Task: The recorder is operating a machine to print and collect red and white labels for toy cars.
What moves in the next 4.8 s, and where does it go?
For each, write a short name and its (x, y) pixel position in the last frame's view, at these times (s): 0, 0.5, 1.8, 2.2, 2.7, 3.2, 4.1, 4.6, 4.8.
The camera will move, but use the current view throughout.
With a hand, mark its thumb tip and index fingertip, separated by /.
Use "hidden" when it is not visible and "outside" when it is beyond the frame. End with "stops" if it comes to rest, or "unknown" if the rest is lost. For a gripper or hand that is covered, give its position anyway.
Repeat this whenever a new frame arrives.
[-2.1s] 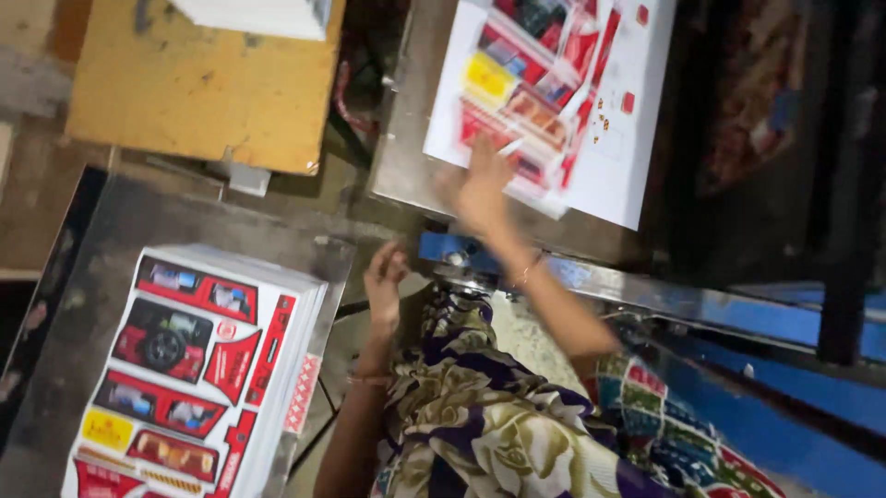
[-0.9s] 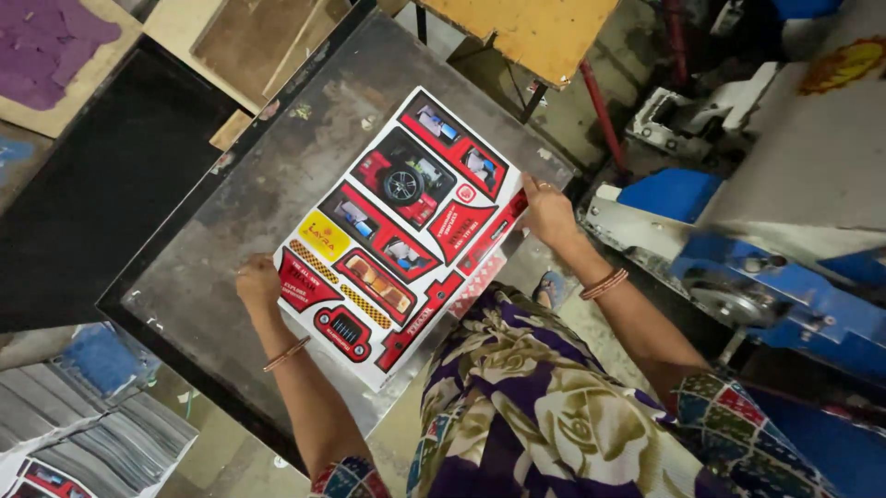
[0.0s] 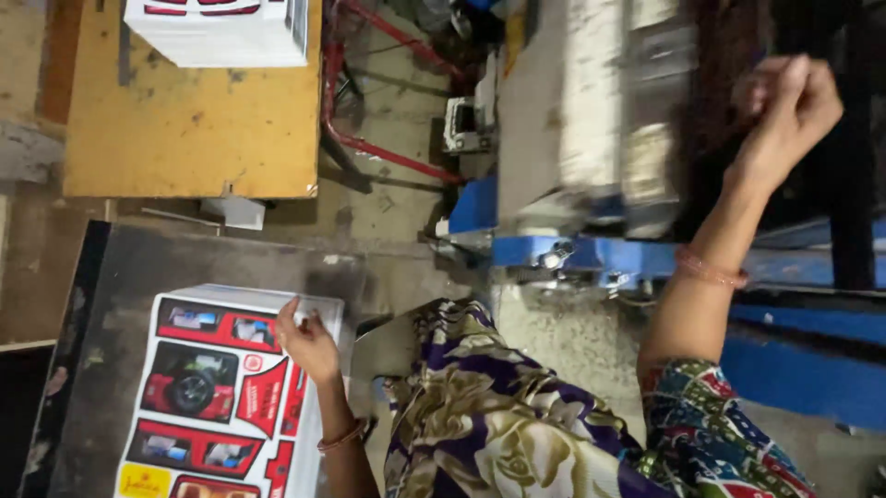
red and white toy car label sheet: hidden (388, 186) (176, 483) (164, 488) (164, 488) (164, 488) hidden hidden hidden
red and white toy car label sheet: hidden hidden hidden hidden (613, 58) (275, 298) (229, 477) (206, 495) (206, 495)
left hand: (315, 311)/(296, 298) (376, 284)/(372, 269) outside (225, 392)/(209, 385) (342, 312)/(336, 289) (229, 381)/(213, 393) outside outside outside
right hand: (773, 59)/(749, 80) (377, 281)/(375, 258) (325, 352)/(312, 330) (482, 244)/(483, 245) (608, 98)/(602, 94) (334, 371)/(322, 340) (341, 375)/(310, 328) outside (195, 431)/(160, 401)

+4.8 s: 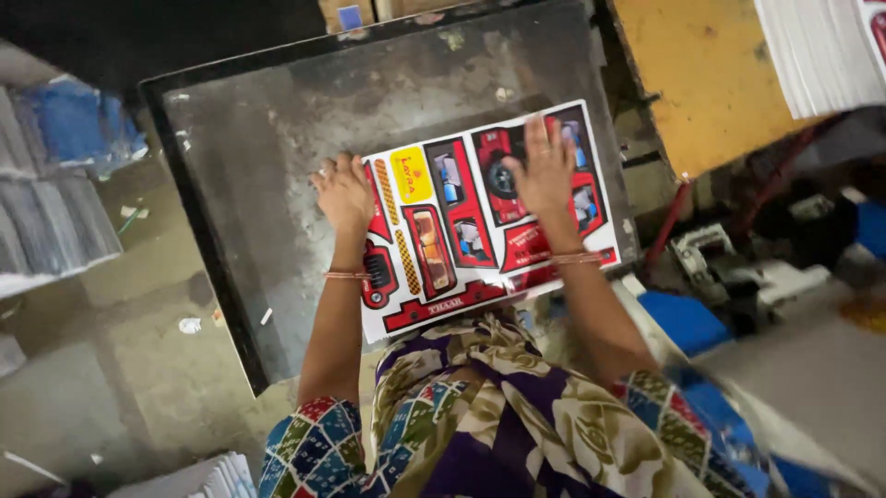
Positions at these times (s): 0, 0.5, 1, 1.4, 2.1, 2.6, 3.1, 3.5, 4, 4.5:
left hand: (358, 160)/(348, 160) (366, 154)/(356, 153) (383, 134)/(354, 120) (719, 394)/(712, 359) (610, 305)/(625, 300) (679, 377)/(669, 369) outside (815, 422)/(831, 364) (738, 418)/(753, 350) (790, 405)/(811, 314)
right hand: (498, 163)/(526, 121) (604, 180)/(634, 169) (631, 259)/(642, 252) (634, 308)/(646, 287) (648, 341)/(642, 329) (768, 372)/(710, 348) (858, 420)/(877, 334) (747, 280)/(851, 252) (807, 459)/(836, 365) (737, 332)/(808, 306)

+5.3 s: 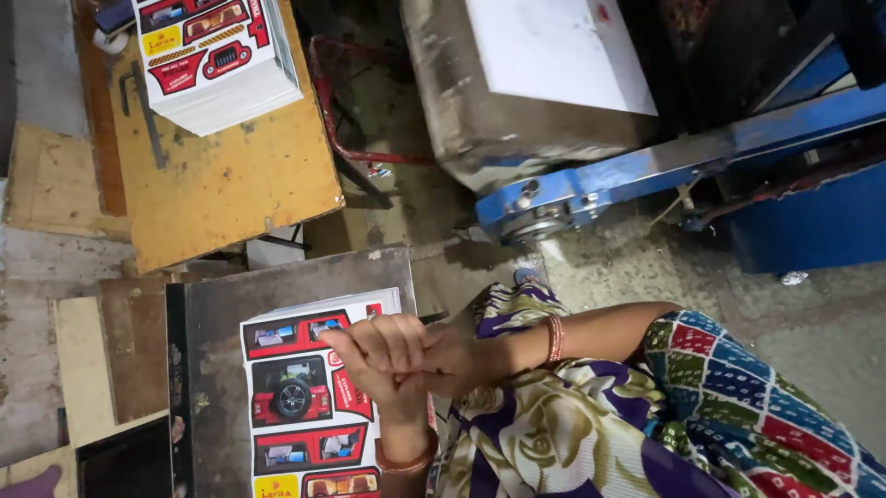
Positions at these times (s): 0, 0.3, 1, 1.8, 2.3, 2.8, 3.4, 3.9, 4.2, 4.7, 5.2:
red and white toy car label sheet: hidden (608, 6) (608, 6) (608, 6) (608, 6) (410, 220) (354, 472) (357, 459) (344, 443) stops
red and white toy car label sheet: hidden hidden hidden hidden hidden (454, 22) hidden hidden hidden hidden (441, 184)
left hand: (318, 336)/(375, 363) (391, 307)/(417, 295) (476, 327)/(457, 307) (459, 219)/(458, 214) (469, 246)/(466, 242) (388, 315)/(391, 318) outside outside (316, 468)/(298, 489) (421, 302)/(404, 291) (437, 292)/(434, 287)
right hand: (411, 377)/(403, 372) (446, 312)/(433, 306) (389, 303)/(390, 347) (519, 189)/(514, 180) outside (433, 298)/(413, 271) (414, 394)/(372, 365) (428, 347)/(399, 321) (482, 311)/(466, 289) outside (450, 307)/(439, 265)

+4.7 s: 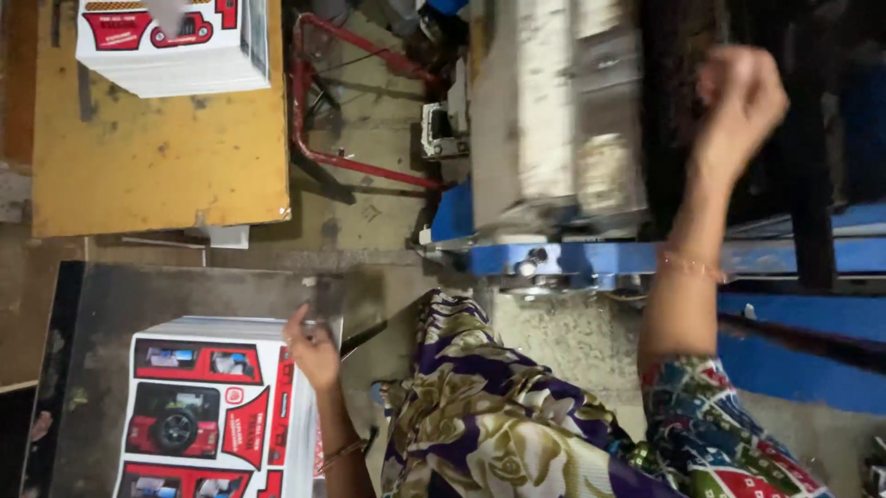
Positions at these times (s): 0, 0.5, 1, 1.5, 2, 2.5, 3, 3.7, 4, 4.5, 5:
red and white toy car label sheet: hidden (367, 206) outside (228, 475) (225, 481) (225, 481) (225, 481) hidden hidden hidden hidden
red and white toy car label sheet: hidden (418, 131) (418, 131) hidden hidden hidden (395, 216) outside (226, 497) (215, 494) (215, 494)
left hand: (321, 320)/(305, 306) (347, 309)/(346, 303) outside outside (187, 484)/(170, 488) (391, 320)/(378, 305) (361, 317)/(350, 311) outside outside (196, 494)/(172, 492) (373, 336)/(358, 321)
right hand: (731, 60)/(703, 69) (344, 334)/(342, 289) (295, 461)/(270, 443) (322, 388)/(294, 348) (385, 368)/(374, 342) (748, 78)/(714, 100) (376, 354)/(368, 305) (301, 459)/(261, 437) (322, 406)/(296, 371) (392, 372)/(384, 355) (732, 106)/(709, 117)

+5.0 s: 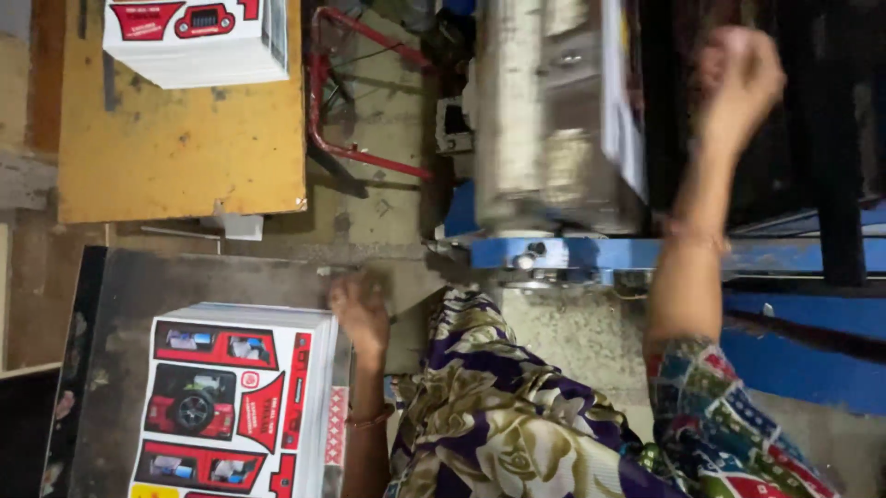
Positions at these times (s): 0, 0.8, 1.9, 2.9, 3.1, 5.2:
red and white toy car label sheet: hidden (231, 420) (247, 441) stops
left hand: (373, 287)/(357, 272) outside outside outside outside (448, 260)/(443, 246)
right hand: (727, 39)/(704, 54) (318, 377)/(303, 360) (266, 362)/(282, 336) (265, 358)/(280, 338) (270, 355)/(285, 333) (487, 162)/(511, 133)

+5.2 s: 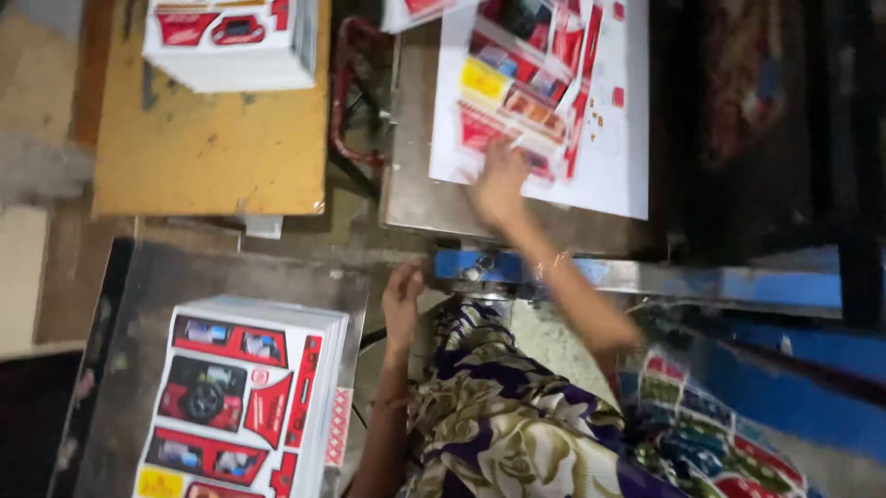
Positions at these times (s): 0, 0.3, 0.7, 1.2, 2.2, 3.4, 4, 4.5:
red and white toy car label sheet: (526, 76) (291, 284) (190, 493) (192, 468) (172, 469) hidden hidden hidden
red and white toy car label sheet: (422, 11) (422, 11) (422, 11) hidden hidden (214, 480) (232, 451) (232, 451)
left hand: (414, 271)/(411, 257) (258, 361)/(269, 366) outside outside (321, 329)/(306, 313) outside outside (302, 355)/(288, 344)
right hand: (463, 171)/(490, 142) (326, 344)/(316, 314) (274, 438)/(245, 412) (311, 357)/(286, 324) (697, 87)/(677, 99) (299, 436)/(250, 395) (324, 391)/(299, 358) (683, 197)/(664, 215)

